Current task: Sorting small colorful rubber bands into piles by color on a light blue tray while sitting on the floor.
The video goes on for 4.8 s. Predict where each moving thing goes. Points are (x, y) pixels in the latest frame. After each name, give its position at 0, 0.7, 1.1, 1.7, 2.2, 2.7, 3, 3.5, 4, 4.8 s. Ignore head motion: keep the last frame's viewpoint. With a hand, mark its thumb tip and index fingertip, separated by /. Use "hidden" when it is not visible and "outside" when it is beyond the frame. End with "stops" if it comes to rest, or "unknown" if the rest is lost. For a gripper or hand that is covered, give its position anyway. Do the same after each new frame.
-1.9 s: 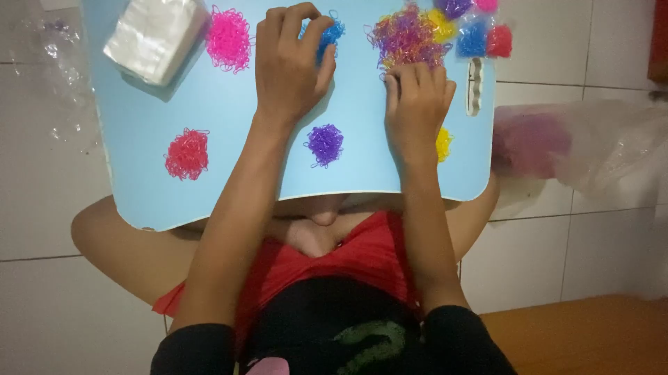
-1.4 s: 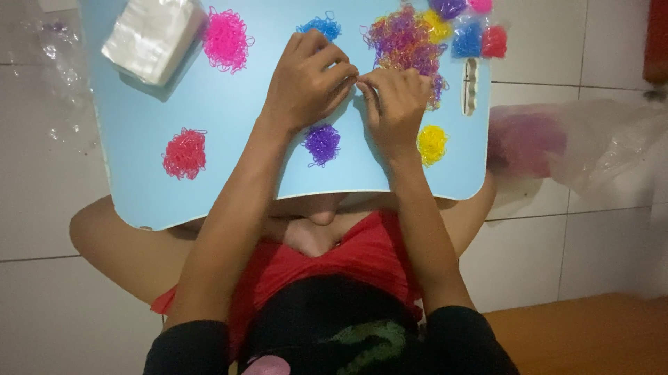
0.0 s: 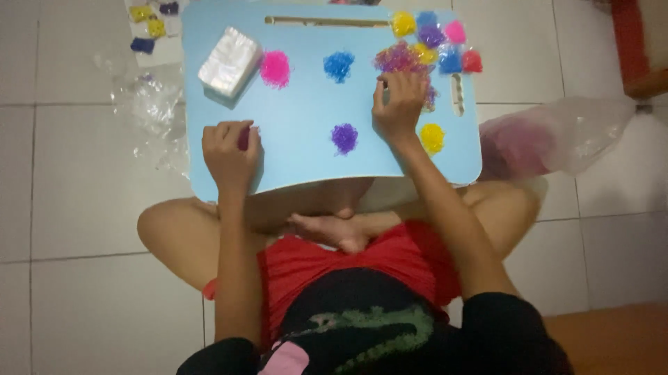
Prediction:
left hand: (253, 132)/(253, 125) (250, 134)/(243, 109) (258, 130)/(253, 109) (259, 128)/(256, 118) (258, 128)/(254, 115) (300, 114)/(297, 92) (289, 101)/(294, 101) (331, 91)/(334, 77) (337, 98)/(340, 90) (336, 101)/(339, 93)
right hand: (376, 81)/(378, 76) (369, 84)/(370, 77) (383, 89)/(380, 76) (371, 50)/(377, 46) (337, 50)/(336, 51) (353, 66)/(351, 62) (396, 52)/(400, 45) (400, 79)/(397, 73) (413, 82)/(403, 71) (445, 89)/(435, 79)

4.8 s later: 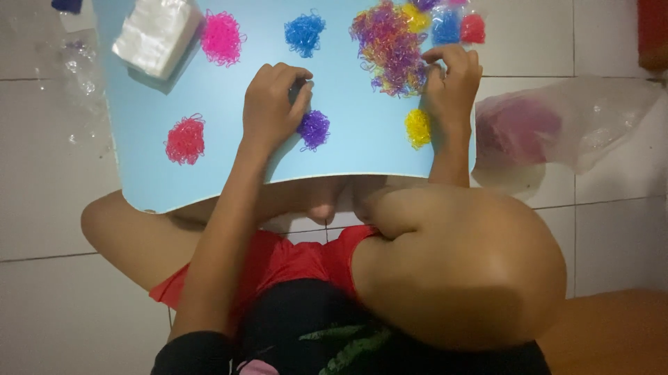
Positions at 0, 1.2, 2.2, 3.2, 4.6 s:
left hand: (305, 87)/(308, 78) (304, 86)/(305, 78) (367, 89)/(372, 73) (384, 77)/(380, 73) (341, 130)/(332, 102)
right hand: (436, 71)/(425, 59) (406, 87)/(409, 81) (406, 77)/(408, 71) (403, 82)/(411, 75) (403, 95)/(406, 86)

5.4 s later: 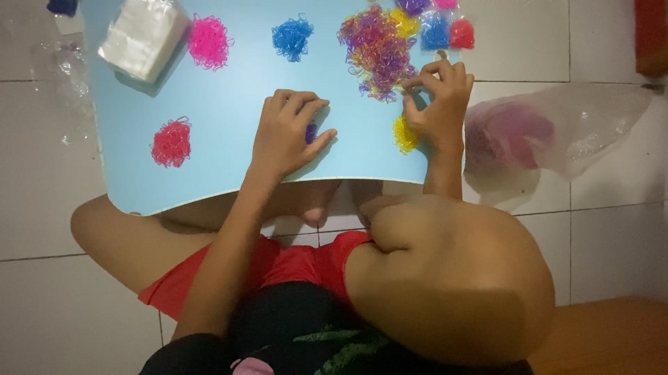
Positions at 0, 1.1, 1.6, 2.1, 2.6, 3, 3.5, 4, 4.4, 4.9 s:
left hand: (332, 130)/(323, 103) (330, 129)/(324, 106) (330, 131)/(323, 106) (331, 131)/(323, 107) (330, 131)/(322, 108) (329, 130)/(321, 107) (332, 142)/(327, 115) (334, 135)/(329, 104) (335, 128)/(326, 97) (337, 144)/(345, 113)
right hand: (404, 98)/(406, 87) (399, 90)/(400, 88) (402, 85)/(407, 82) (411, 110)/(414, 115) (375, 139)/(387, 115) (382, 133)/(386, 126) (390, 129)/(391, 125) (410, 102)/(414, 99) (413, 100)/(416, 101) (396, 95)/(392, 87)

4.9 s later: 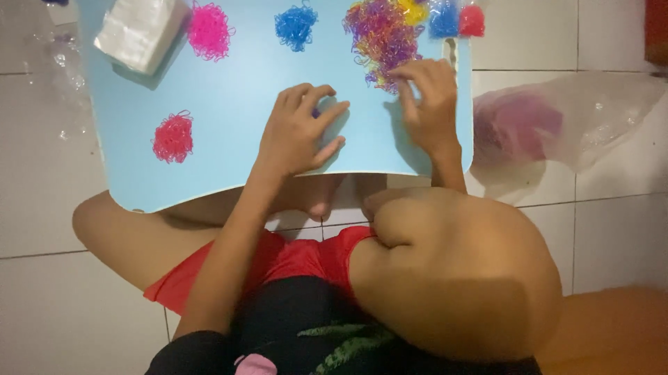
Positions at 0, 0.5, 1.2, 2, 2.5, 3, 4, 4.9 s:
small red rubber band: hidden hidden hidden (363, 97) (369, 97) (319, 107) hidden hidden
left hand: (337, 135)/(345, 102) (344, 148)/(334, 90) (341, 131)/(333, 88) (342, 119)/(340, 93) (364, 98)/(363, 96) (321, 107)/(317, 107) (181, 125)/(176, 128) (212, 113)/(175, 94)
right hand: (398, 83)/(393, 75) (436, 85)/(432, 80) (406, 98)/(404, 87) (367, 93)/(366, 94) (372, 95)/(371, 96) (391, 79)/(387, 82) (425, 61)/(418, 64) (381, 85)/(387, 84)

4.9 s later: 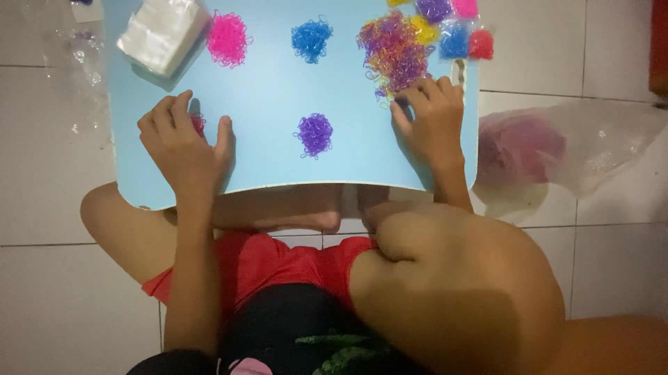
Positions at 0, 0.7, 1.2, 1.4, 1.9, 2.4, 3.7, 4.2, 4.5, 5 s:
left hand: (227, 113)/(193, 93) (231, 110)/(208, 89) (402, 106)/(400, 97) (396, 101)/(397, 98) (382, 95)/(381, 95) (229, 44)/(228, 40) (317, 85)/(319, 81) stops
right hand: (392, 98)/(399, 97) (407, 93)/(404, 97) (406, 93)/(403, 96) (405, 92)/(403, 96) (392, 99)/(395, 86) (412, 97)/(415, 91) (404, 103)/(408, 95) (393, 96)/(395, 94) (424, 93)/(424, 88) (432, 114)/(420, 105)

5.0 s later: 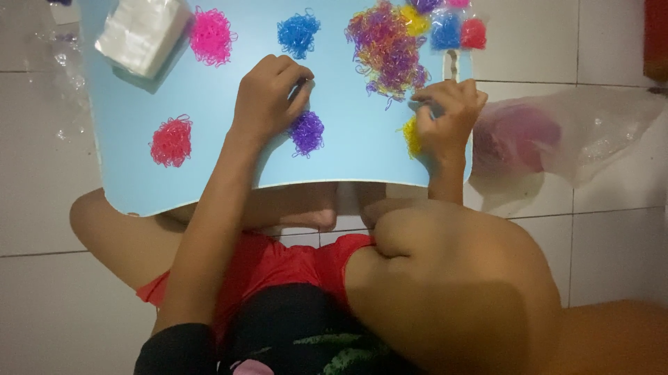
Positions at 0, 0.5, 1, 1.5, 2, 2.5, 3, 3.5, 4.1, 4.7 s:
left hand: (305, 80)/(306, 80) (304, 79)/(307, 77) (304, 81)/(307, 80) (304, 81)/(306, 79) (304, 83)/(306, 81) (304, 82)/(307, 80) (304, 83)/(307, 80) (302, 83)/(305, 81) (300, 82)/(303, 78) (298, 84)/(305, 62)
right hand: (425, 107)/(412, 98) (433, 96)/(433, 87) (431, 91)/(435, 80) (430, 81)/(432, 75) (434, 69)/(436, 57) (417, 73)/(422, 67) (422, 73)/(421, 65) (380, 89)/(403, 61) (415, 70)/(411, 55) (384, 70)/(401, 45)

